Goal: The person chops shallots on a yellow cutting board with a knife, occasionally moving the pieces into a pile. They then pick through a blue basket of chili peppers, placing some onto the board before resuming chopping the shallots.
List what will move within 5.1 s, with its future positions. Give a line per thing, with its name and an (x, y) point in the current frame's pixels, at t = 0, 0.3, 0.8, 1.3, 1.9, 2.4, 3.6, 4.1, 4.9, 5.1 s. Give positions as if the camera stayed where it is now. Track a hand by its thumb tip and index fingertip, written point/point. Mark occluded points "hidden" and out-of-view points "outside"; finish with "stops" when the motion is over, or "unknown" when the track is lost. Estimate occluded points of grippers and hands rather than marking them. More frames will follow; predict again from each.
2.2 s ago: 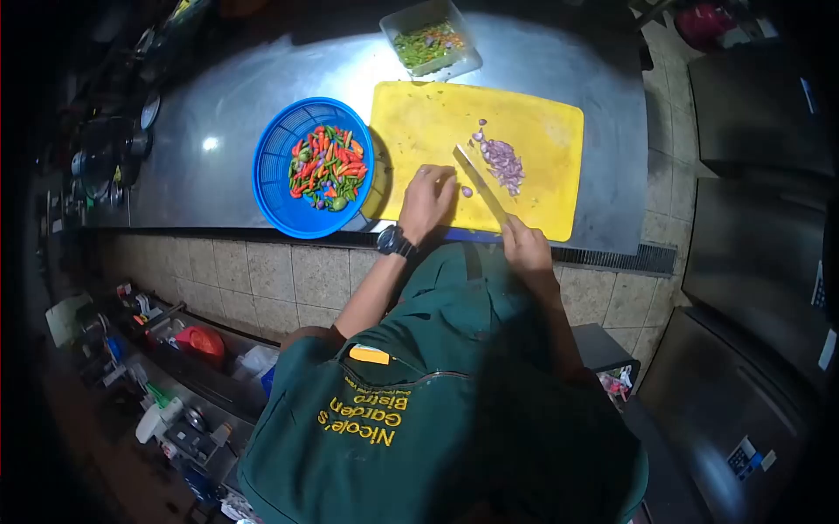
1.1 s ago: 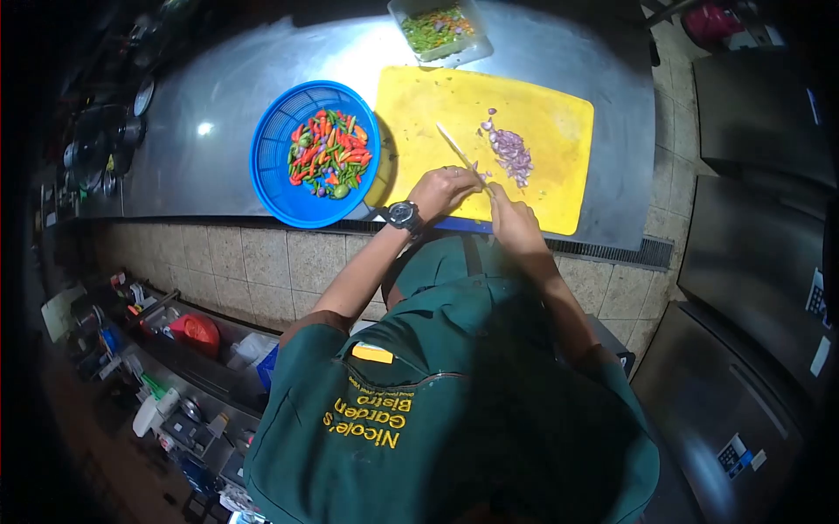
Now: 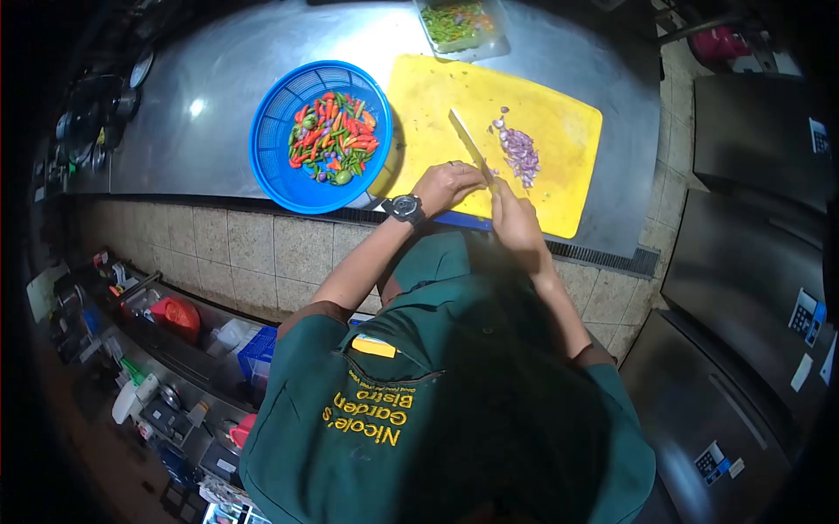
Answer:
kitchen knife: (476, 153) (485, 157) (478, 159) (476, 178) (516, 170) (498, 172) (489, 168) (477, 158) (530, 161) (525, 175)
small peeled shallot: (321, 177) (321, 177) (321, 177) (309, 176) (392, 161) (486, 184) (488, 179) (490, 176) (502, 167) (491, 165)
left hand: (479, 187)/(482, 183) (481, 185)/(486, 180) (479, 187)/(484, 180) (320, 175)/(314, 170) (397, 164)/(396, 153) (484, 189)/(484, 184) (482, 187)/(486, 181) (478, 186)/(485, 178) (503, 173)/(495, 167) (487, 150)/(483, 148)
right hand: (496, 196)/(496, 179) (506, 198)/(506, 182) (498, 201)/(497, 183) (510, 212)/(506, 199) (531, 205)/(532, 197) (520, 212)/(516, 201) (515, 207)/(513, 193) (500, 197)/(500, 180) (541, 204)/(540, 193) (540, 216)/(538, 206)

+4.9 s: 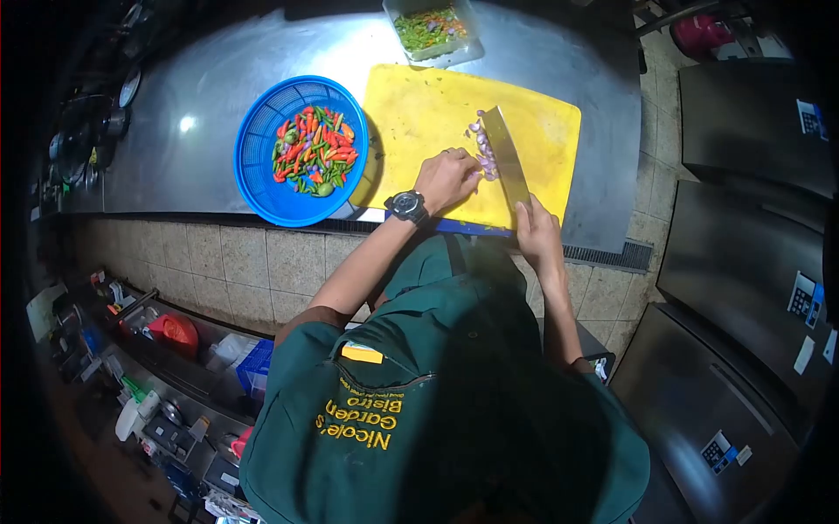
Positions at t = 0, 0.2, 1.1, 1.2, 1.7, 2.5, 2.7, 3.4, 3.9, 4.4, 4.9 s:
kitchen knife: (507, 162) (503, 176) (479, 176) (476, 172) (466, 168) (475, 166) stops
small peeled shallot: (480, 170) (469, 169) (477, 188) (478, 189) (472, 185) hidden hidden hidden hidden hidden hidden
left hand: (482, 176)/(473, 170) (464, 154)/(460, 152) (477, 197)/(472, 192) (474, 198)/(471, 193) (469, 199)/(471, 194) (314, 152)/(307, 141) (298, 149)/(295, 143) (306, 158)/(295, 161) (283, 137)/(275, 139) (291, 142)/(288, 141) (300, 143)/(297, 140)
right hand: (520, 205)/(519, 193) (520, 217)/(518, 207) (499, 214)/(498, 202) (494, 213)/(492, 200) (484, 209)/(485, 194) (490, 203)/(490, 190) stops

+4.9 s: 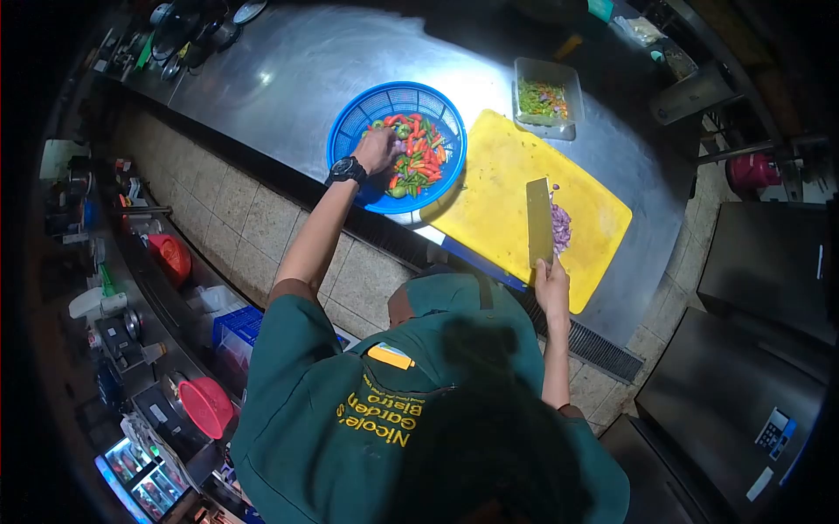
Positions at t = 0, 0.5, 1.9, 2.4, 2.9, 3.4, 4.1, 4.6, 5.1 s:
kitchen knife: (540, 225) (540, 226) (555, 232) (545, 229) (543, 237) (543, 237) (542, 238) (537, 252) (551, 243)
purple shallot: (399, 145) (395, 143) hidden (492, 210) (492, 210) (492, 210) (492, 210) (492, 210) (505, 219)
left hand: (395, 144)/(393, 139) (404, 148)/(396, 142) (518, 218)/(526, 203) (413, 141)/(413, 134) (426, 148)/(428, 134) (367, 132)/(376, 136) (400, 134)/(384, 134) (468, 166)/(459, 161) (515, 197)/(505, 190)
right hand: (540, 261)/(544, 250) (541, 260)/(544, 249) (553, 266)/(554, 259) (546, 265)/(548, 258) (544, 270)/(547, 265) (543, 272)/(546, 267) (543, 273)/(545, 269) (543, 287)/(546, 282) (551, 277)/(551, 274)

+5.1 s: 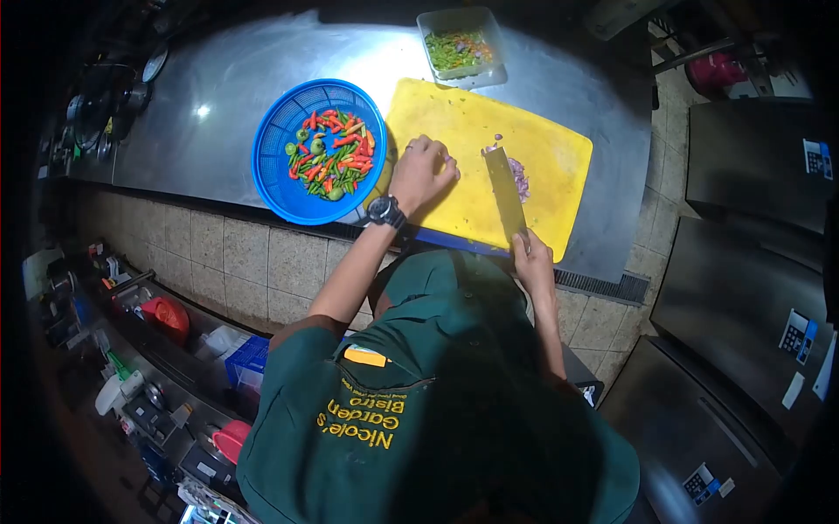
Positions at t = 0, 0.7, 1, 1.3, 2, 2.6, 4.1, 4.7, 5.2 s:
kitchen knife: (507, 198) (496, 199) (490, 194) (490, 196) (500, 200) (495, 198) (480, 194) (491, 179) (536, 201)
purple shallot: (452, 186) (474, 193) (485, 207) (485, 208) (493, 207) (492, 206) (481, 205) (491, 202) hidden
left hand: (454, 163)/(442, 158) (475, 200)/(473, 195) (482, 211)/(481, 207) (480, 209)/(483, 203) (486, 208)/(492, 204) (486, 208)/(490, 202) (473, 212)/(483, 207) (485, 213)/(485, 205) (496, 193)/(490, 187)
right hand: (516, 234)/(517, 230) (500, 243)/(508, 232) (502, 238)/(505, 230) (502, 240)/(503, 233) (514, 244)/(515, 233) (510, 240)/(511, 230) (505, 243)/(504, 225) (503, 230)/(503, 219) (538, 245)/(540, 238)

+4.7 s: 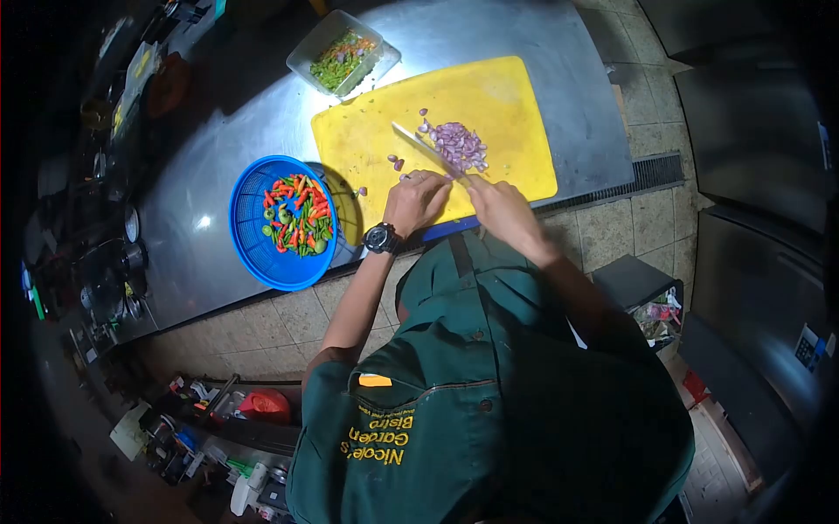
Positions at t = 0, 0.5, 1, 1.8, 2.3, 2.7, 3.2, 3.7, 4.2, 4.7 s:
kitchen knife: (435, 156) (488, 151) (476, 171) (456, 184) (439, 179) (435, 178) (444, 186) (453, 176) (442, 176) (436, 177)
purple shallot: (404, 178) (404, 178) (404, 178) (440, 181) (443, 189) (442, 189) (436, 185) (429, 181) (435, 182) (440, 184)
left hand: (450, 190)/(446, 183) (447, 166)/(440, 163) (444, 198)/(442, 189) (433, 194)/(443, 183) (438, 195)/(440, 187) (437, 196)/(439, 188) (405, 188)/(398, 181) (428, 187)/(419, 184) (430, 189)/(430, 185) (435, 186)/(433, 182)
right hand: (474, 196)/(471, 185) (514, 193)/(515, 183) (510, 200)/(511, 196) (493, 215)/(492, 207) (481, 218)/(478, 204) (473, 214)/(471, 201) (481, 218)/(478, 204) (485, 210)/(483, 200) (475, 211)/(475, 201) (474, 213)/(475, 203)

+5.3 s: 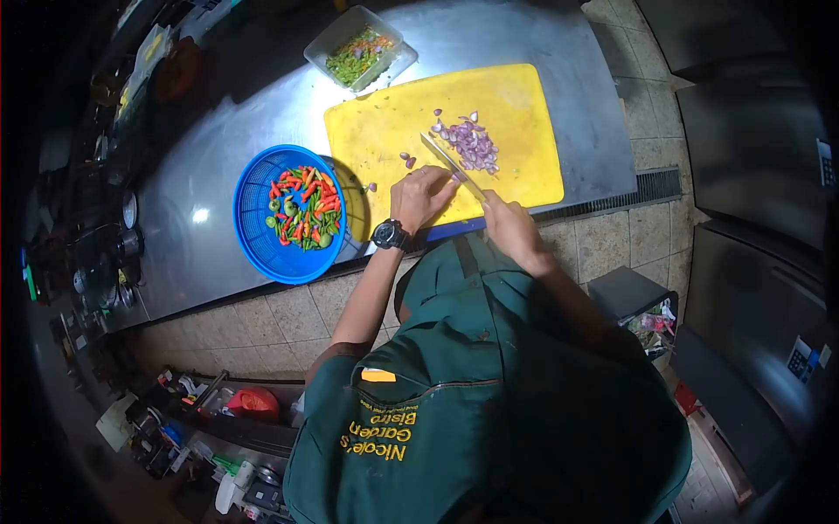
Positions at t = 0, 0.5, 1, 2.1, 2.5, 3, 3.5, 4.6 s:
kitchen knife: (458, 173) (481, 190) (464, 175) (445, 172) (439, 170) (449, 158) (492, 177) (467, 178)
left hand: (457, 182)/(448, 177) (450, 171)/(440, 165) (462, 194)/(459, 189) (454, 193)/(456, 185) (451, 194)/(453, 188) (455, 194)/(455, 184) (436, 163)/(430, 160) (460, 192)/(462, 188)
right hand: (486, 206)/(487, 199) (508, 223)/(506, 213) (490, 207)/(490, 197) (484, 210)/(481, 198) (476, 203)/(475, 194) (483, 200)/(482, 189) (526, 214)/(526, 204) (497, 213)/(497, 205)

